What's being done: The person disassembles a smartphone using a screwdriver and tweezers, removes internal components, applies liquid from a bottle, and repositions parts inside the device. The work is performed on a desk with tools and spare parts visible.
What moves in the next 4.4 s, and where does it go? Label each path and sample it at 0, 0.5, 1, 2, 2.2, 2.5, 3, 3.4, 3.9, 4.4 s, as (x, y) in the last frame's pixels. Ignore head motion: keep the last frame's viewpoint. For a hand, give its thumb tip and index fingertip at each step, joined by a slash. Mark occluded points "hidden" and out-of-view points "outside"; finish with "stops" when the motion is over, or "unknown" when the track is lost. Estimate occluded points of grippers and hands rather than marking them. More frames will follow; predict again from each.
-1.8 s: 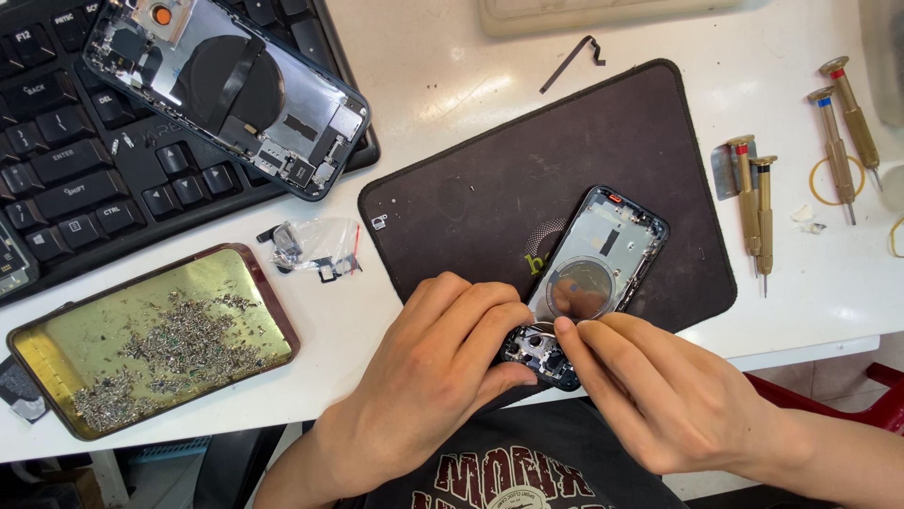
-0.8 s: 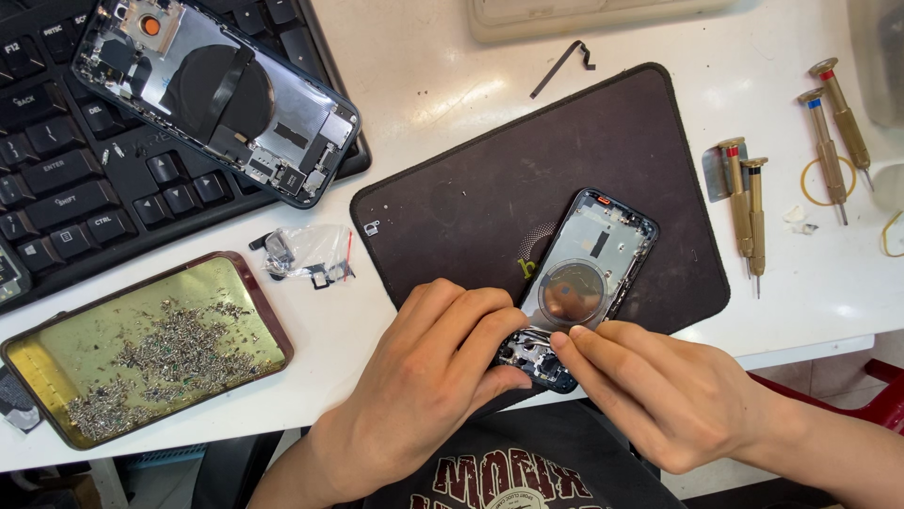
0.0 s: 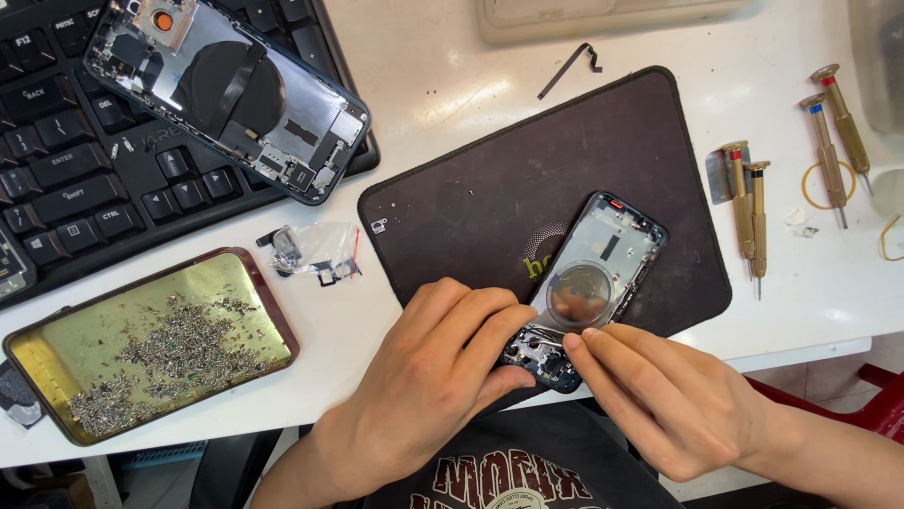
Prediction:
open blue phone housing with clear round center: (585, 290) (586, 292) (587, 293) (589, 294) (588, 293) (587, 294) (588, 295) (589, 299) (591, 305) (589, 315)
left hand: (527, 392)/(529, 313) (527, 393)/(529, 326) (528, 393)/(530, 317) (539, 399)/(526, 311) (542, 398)/(519, 317) (535, 400)/(520, 316) (583, 413)/(528, 313) (580, 410)/(527, 311) (572, 419)/(527, 310) (550, 415)/(525, 303)
right hand: (605, 372)/(580, 338) (612, 367)/(587, 332) (609, 373)/(581, 324) (613, 356)/(584, 311) (606, 355)/(576, 313) (605, 356)/(575, 317) (609, 363)/(573, 316) (610, 362)/(566, 316) (605, 355)/(568, 317) (595, 354)/(572, 312)

